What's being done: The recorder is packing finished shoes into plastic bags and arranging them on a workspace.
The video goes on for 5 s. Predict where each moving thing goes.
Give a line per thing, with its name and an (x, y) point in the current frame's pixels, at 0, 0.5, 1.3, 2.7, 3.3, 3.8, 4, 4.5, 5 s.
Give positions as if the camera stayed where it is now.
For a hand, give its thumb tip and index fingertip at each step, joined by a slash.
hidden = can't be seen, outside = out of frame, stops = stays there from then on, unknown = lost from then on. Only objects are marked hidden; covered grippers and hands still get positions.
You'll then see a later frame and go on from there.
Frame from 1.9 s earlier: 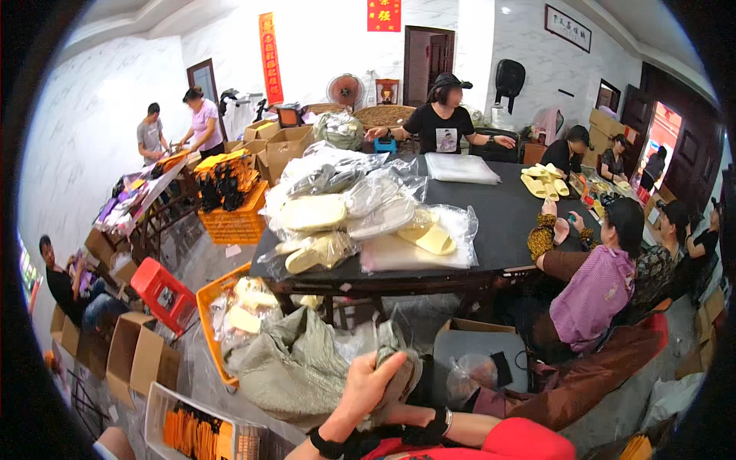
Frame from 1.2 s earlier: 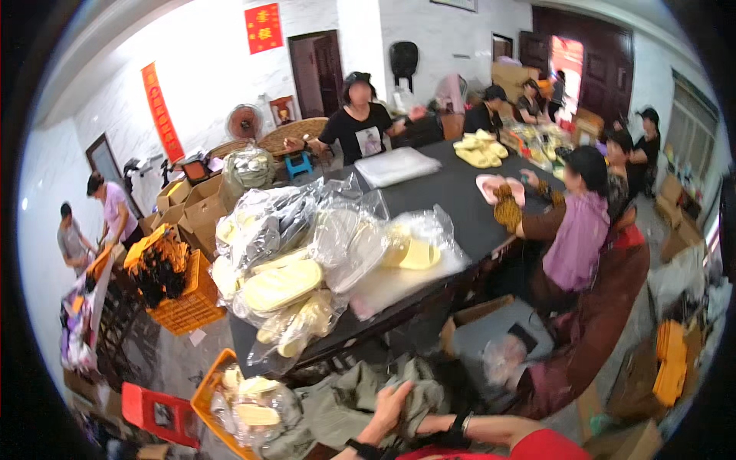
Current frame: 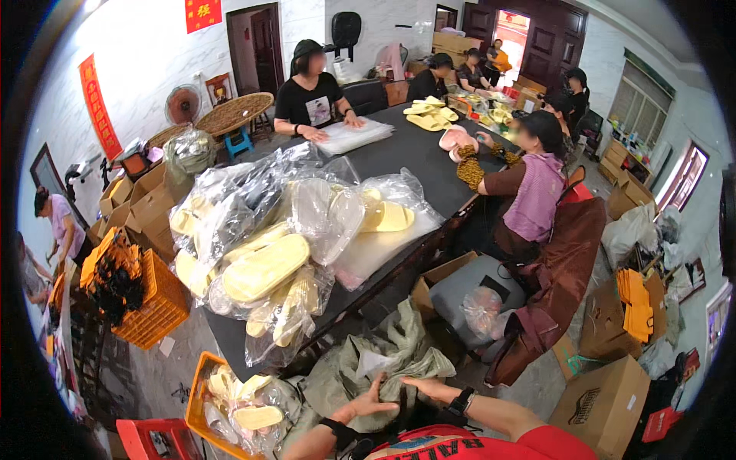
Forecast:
large green woven sack: (374, 368) (388, 367) (356, 385) (390, 402) outside hidden hidden (198, 425) (218, 431)
left hand: (397, 404)/(380, 372) (374, 379)/(366, 355) (368, 410)/(358, 393) (442, 417)/(430, 409) unknown
right hand: (403, 375)/(401, 377) (410, 394)/(399, 377) (384, 394)/(379, 379) (447, 347)/(436, 335) outside unknown

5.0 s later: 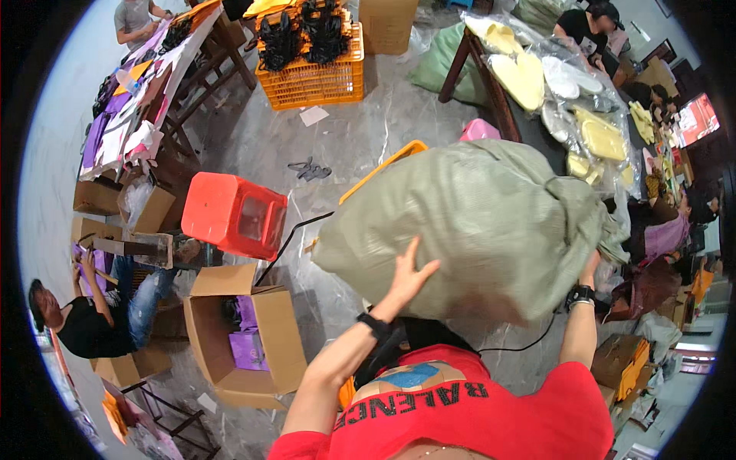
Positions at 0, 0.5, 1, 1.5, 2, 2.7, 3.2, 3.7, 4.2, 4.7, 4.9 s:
large green woven sack: (466, 230) (432, 215) (441, 233) (445, 208) (450, 204) (436, 227) (428, 239) (431, 241) (453, 211) (456, 214) (459, 213)
bagged pair of yellow slippers: hidden hidden (456, 162) (456, 162) (456, 162) (456, 162) (453, 181) (450, 185) (449, 140) (473, 45) (540, 29)
left hand: (436, 264)/(418, 238) (373, 239)/(383, 208) (378, 227)/(408, 209) (346, 131)/(361, 137) (412, 99)/(417, 104) (435, 170)/(453, 178) (436, 187)/(457, 190) (442, 193)/(443, 197) (445, 145)/(447, 148) (477, 52)/(481, 60) (552, 33)/(555, 34)
right hand: (589, 241)/(585, 235) (526, 234)/(527, 239) (551, 290)/(550, 302) (441, 206)/(474, 215) (450, 199)/(467, 224) unknown

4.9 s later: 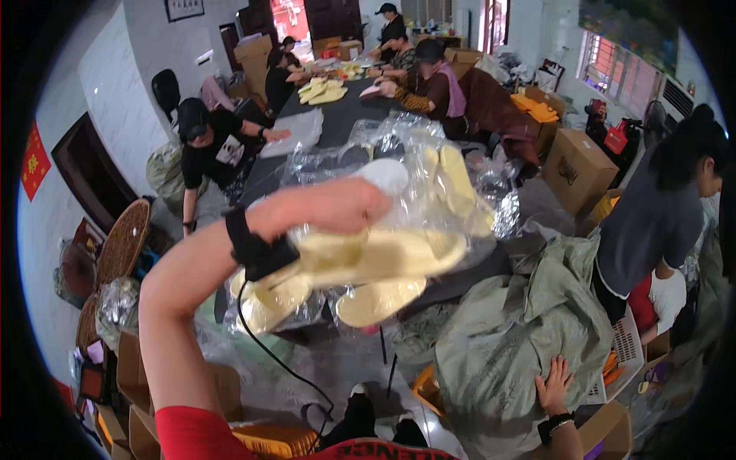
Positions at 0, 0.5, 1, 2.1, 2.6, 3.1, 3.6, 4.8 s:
bagged pair of yellow slippers: (374, 253) (362, 157) (354, 161) stops
left hand: (368, 224)/(368, 217) (377, 183)/(383, 158) (372, 215)/(382, 196) (194, 296)/(94, 339) (399, 299)/(373, 243) (524, 396)/(544, 364) (529, 416)/(547, 395) (513, 419)/(474, 426)
right hand: (538, 377)/(555, 361) (541, 391)/(558, 373) (559, 385)/(575, 365) (547, 442)/(557, 431) (553, 443)/(562, 431) (561, 445)/(561, 442) (515, 432)/(512, 430) (558, 407)/(553, 393)

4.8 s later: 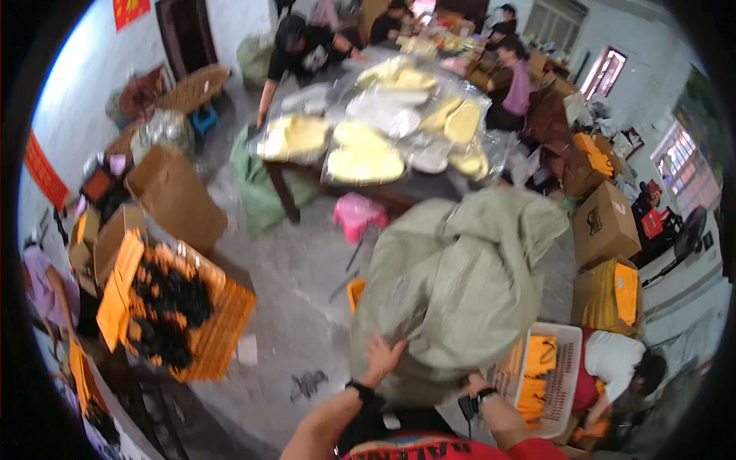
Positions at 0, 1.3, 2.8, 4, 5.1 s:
large green woven sack: (451, 293) (428, 277) (404, 281) (450, 128) (450, 128)
clear plastic bag: hidden hidden hidden (497, 55) (462, 74)
left hand: (406, 342)/(372, 329) (346, 295)/(331, 276) (423, 274)/(413, 254) (494, 59)/(489, 51) (456, 68)/(449, 62)
right hand: (457, 390)/(463, 374) (437, 385)/(433, 376) (553, 276)/(551, 278) (517, 94)/(516, 96) (463, 100)/(463, 102)

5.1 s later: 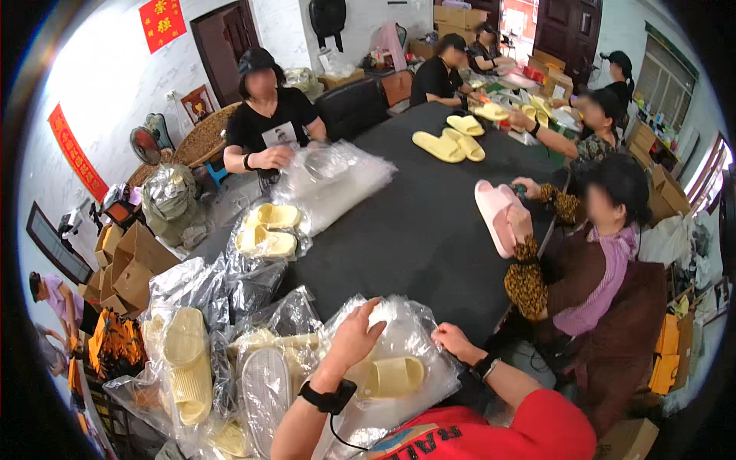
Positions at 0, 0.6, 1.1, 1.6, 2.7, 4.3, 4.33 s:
left hand: (382, 325)/(377, 298) (377, 355)/(372, 340) (314, 317)/(299, 301) (480, 174)/(457, 146) (349, 295)/(324, 273) (197, 318)/(193, 292) (201, 316)/(197, 287)
right hand: (432, 335)/(432, 337) (429, 338)/(431, 341) (425, 284)/(435, 266) (487, 266)/(497, 260) (439, 339)/(434, 332) (406, 334)/(403, 310) (405, 330)/(405, 305)

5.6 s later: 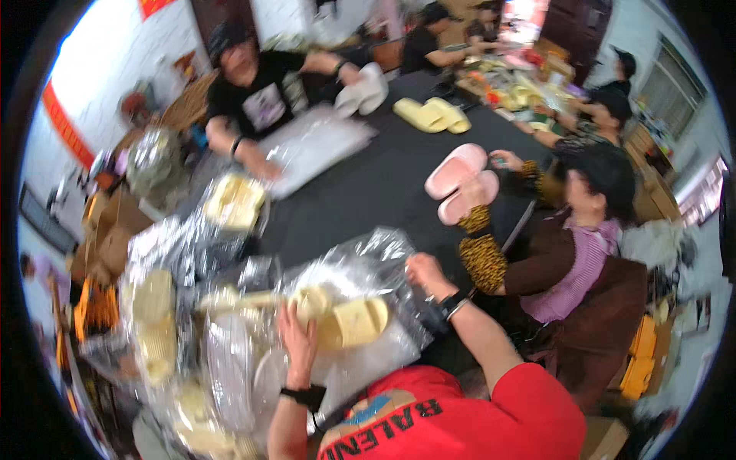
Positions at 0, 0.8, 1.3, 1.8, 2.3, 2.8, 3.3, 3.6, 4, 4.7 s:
yellow slipper: (308, 306) (303, 306) (319, 294) (319, 285) (331, 278) (338, 278) (338, 280) (346, 262) (357, 281) (352, 300)
yellow slipper: (351, 323) (351, 323) (351, 323) (351, 323) (351, 323) (351, 323) (351, 323) (351, 323) (377, 306) (372, 328)
clear plastic bag: (374, 270) (395, 263) (396, 258) (396, 258) (396, 258) (396, 258) (396, 258) (412, 259) (412, 262) (414, 280)
left hand: (312, 321)/(294, 303) (301, 324)/(278, 315) (328, 325)/(317, 308) (327, 320)/(329, 310) (340, 309)/(339, 299) (345, 315)/(344, 300) (350, 296)/(340, 291) (351, 287)/(356, 272) (372, 301)/(369, 280) (365, 320)/(364, 304)
right hand: (409, 259)/(407, 264) (429, 280)/(440, 270) (346, 331)/(337, 298) (338, 307)/(338, 303) (340, 292)/(339, 288) (334, 303)/(329, 298) (419, 276)/(427, 256) (435, 287)/(449, 266) (447, 273)/(447, 266) (418, 233)/(422, 235)

